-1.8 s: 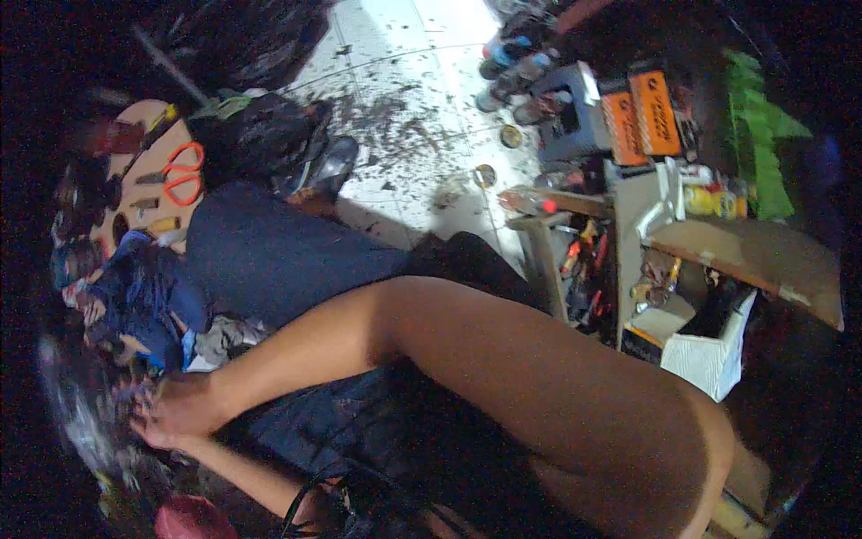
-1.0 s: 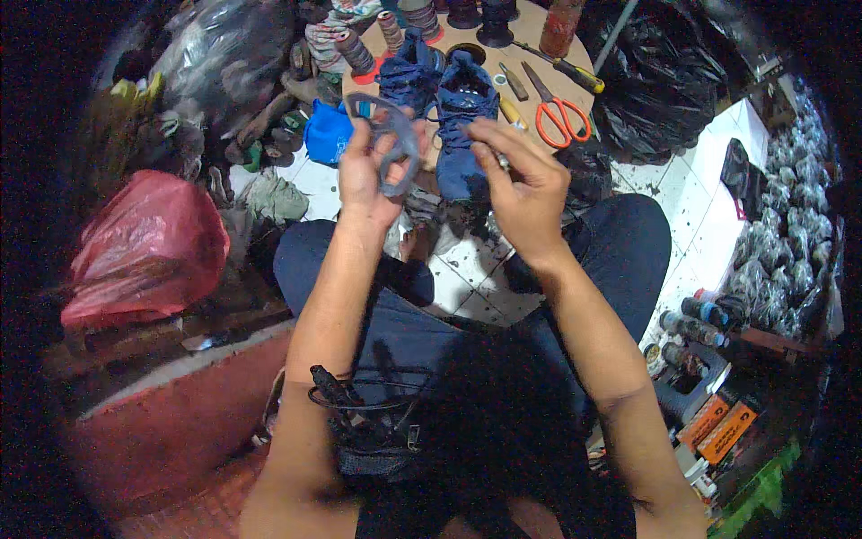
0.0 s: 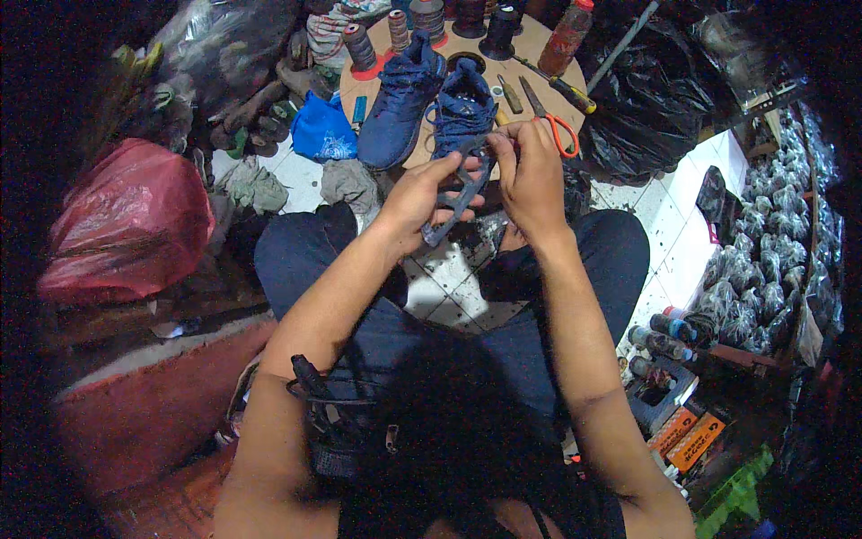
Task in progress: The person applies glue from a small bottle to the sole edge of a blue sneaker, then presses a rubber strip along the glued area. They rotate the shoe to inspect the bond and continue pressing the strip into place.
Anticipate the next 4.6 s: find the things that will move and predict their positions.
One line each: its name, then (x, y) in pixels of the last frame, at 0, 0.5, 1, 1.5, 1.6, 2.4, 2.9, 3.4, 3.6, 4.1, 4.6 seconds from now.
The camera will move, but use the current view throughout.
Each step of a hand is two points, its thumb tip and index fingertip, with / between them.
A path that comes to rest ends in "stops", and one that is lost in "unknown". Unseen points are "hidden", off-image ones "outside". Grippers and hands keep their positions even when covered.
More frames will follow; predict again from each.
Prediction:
gray rubber sole strip: (457, 195) (446, 191) (437, 179) (425, 166) (408, 155) (448, 190) (473, 161) (429, 162) (439, 174) (447, 166) (440, 188)
left hand: (454, 154)/(475, 166) (438, 149)/(462, 151) (431, 136)/(455, 140) (404, 123)/(428, 125) (388, 118)/(411, 117) (444, 142)/(465, 159) (458, 155)/(463, 128) (404, 122)/(442, 136) (423, 133)/(455, 144) (432, 140)/(453, 140) (432, 145)/(454, 157)
right hand: (497, 137)/(503, 133) (473, 161)/(475, 146) (436, 191)/(434, 180) (429, 214)/(424, 202) (421, 221)/(415, 210) (471, 165)/(469, 149) (496, 145)/(503, 142) (494, 144)/(496, 133) (459, 176)/(465, 160) (458, 156)/(469, 150) (460, 159)/(472, 155)

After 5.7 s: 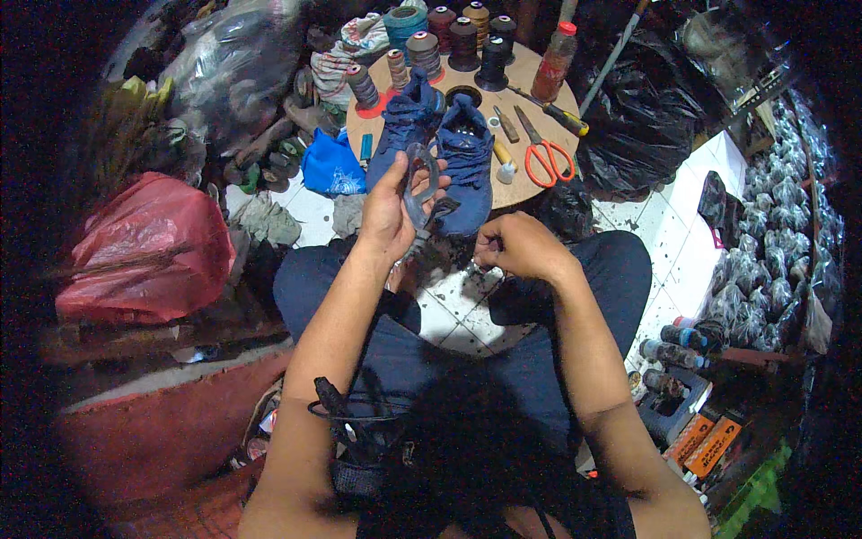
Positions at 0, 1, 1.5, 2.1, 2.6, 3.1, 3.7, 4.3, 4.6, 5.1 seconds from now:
gray rubber sole strip: (420, 195) (434, 172) (391, 159) (434, 175) (465, 173) (465, 172) (440, 186) (394, 163) stops
small white glue bottle: (506, 171) (506, 171) (506, 171) (506, 171) (506, 171) (506, 171) (506, 171) (507, 171) (517, 156) (547, 122)
left hand: (398, 153)/(431, 157) (401, 155)/(423, 143) (351, 156)/(375, 142) (391, 152)/(417, 136) (423, 172)/(432, 145) (436, 173)/(427, 155) (408, 156)/(432, 150) (358, 155)/(388, 144) stops
right hand: (479, 263)/(485, 247) (473, 197)/(478, 180) (497, 190)/(497, 198) (470, 192)/(458, 199) (499, 177)/(495, 172) (500, 176)/(503, 166) (457, 214)/(456, 227) (506, 173)/(524, 153) (519, 149)/(529, 147) (545, 117)/(557, 111)

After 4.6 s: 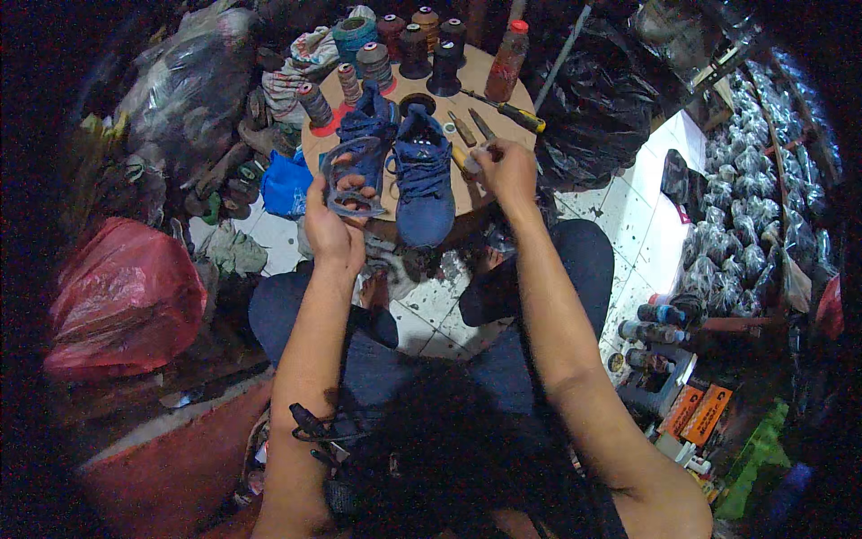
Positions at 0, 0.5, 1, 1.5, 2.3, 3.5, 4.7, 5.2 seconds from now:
gray rubber sole strip: (353, 178) (356, 176) (359, 172) (353, 170) (326, 172) (346, 165) (386, 201) (416, 222)
small white glue bottle: (475, 160) (503, 122) stops
left hand: (317, 178)/(344, 161) (320, 181)/(345, 161) (324, 177)/(351, 157) (317, 181)/(339, 160) (293, 184)/(313, 173) (315, 175)/(326, 153) (347, 185)/(374, 149) (383, 187)/(378, 175)
right hand: (478, 153)/(487, 149) (501, 117)/(512, 110) (496, 115)/(518, 113) (462, 158)/(478, 145) (450, 163)/(428, 157) (413, 176)/(436, 149) (438, 152)/(432, 136) (427, 147)/(419, 129)

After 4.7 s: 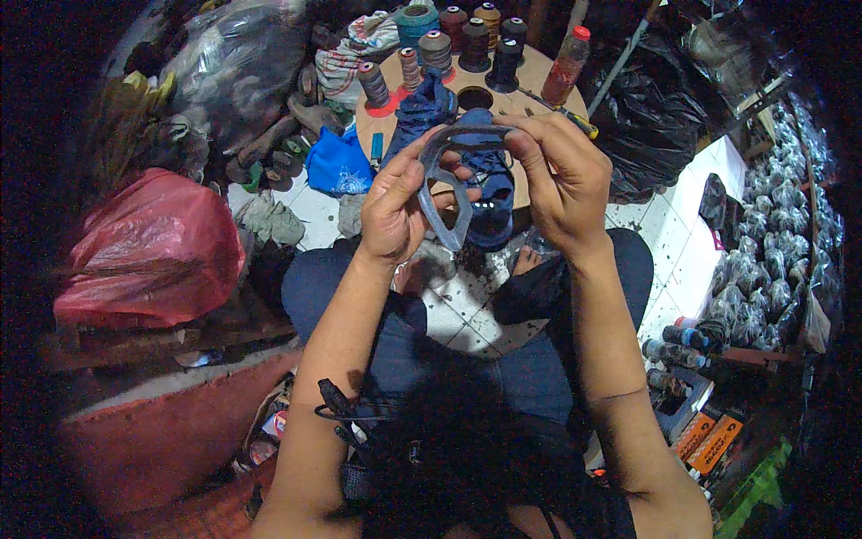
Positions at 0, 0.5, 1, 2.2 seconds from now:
gray rubber sole strip: (448, 182) (473, 208) (435, 150) (494, 180)
red-capped plastic bottle of amber glue: (566, 67) (566, 67) (567, 67) (672, 115)
left hand: (410, 162)/(439, 131) (442, 170)/(438, 158) (421, 149)/(421, 140) (470, 191)/(469, 179)
right hand: (508, 141)/(504, 124) (496, 135)/(488, 117) (599, 66)/(554, 64) (674, 104)/(649, 89)

